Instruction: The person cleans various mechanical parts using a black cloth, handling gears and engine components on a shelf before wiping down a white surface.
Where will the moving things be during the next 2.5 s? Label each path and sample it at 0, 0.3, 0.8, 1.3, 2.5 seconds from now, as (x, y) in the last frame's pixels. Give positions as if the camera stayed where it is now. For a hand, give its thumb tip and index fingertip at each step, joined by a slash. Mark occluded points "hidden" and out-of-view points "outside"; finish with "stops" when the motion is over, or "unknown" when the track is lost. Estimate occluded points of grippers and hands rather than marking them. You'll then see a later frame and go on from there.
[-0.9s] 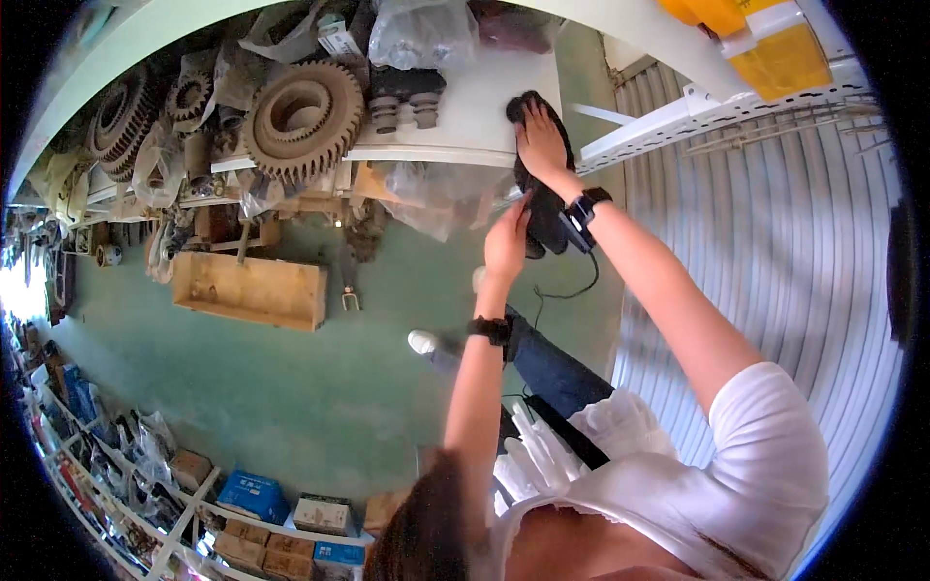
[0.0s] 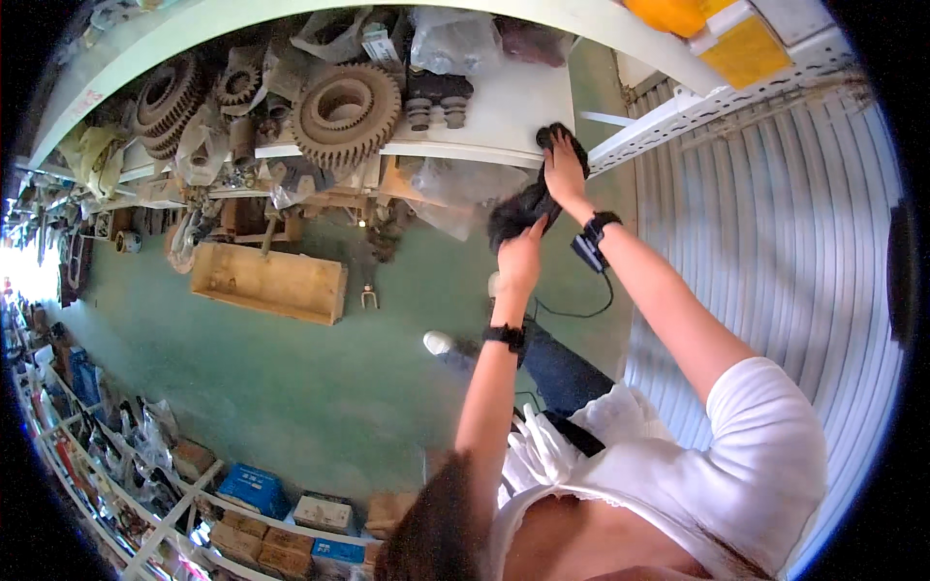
black cloth: (536, 192) (490, 259) (435, 227) (611, 193) (582, 143)
left hand: (532, 246)/(541, 218) (472, 306)/(472, 284) (435, 278)/(421, 261) (551, 208)/(543, 186) (592, 162)/(586, 131)
right hand: (547, 152)/(556, 136) (496, 221)/(497, 223) (489, 245)/(480, 221) (670, 218)/(640, 210) (610, 173)/(610, 172)

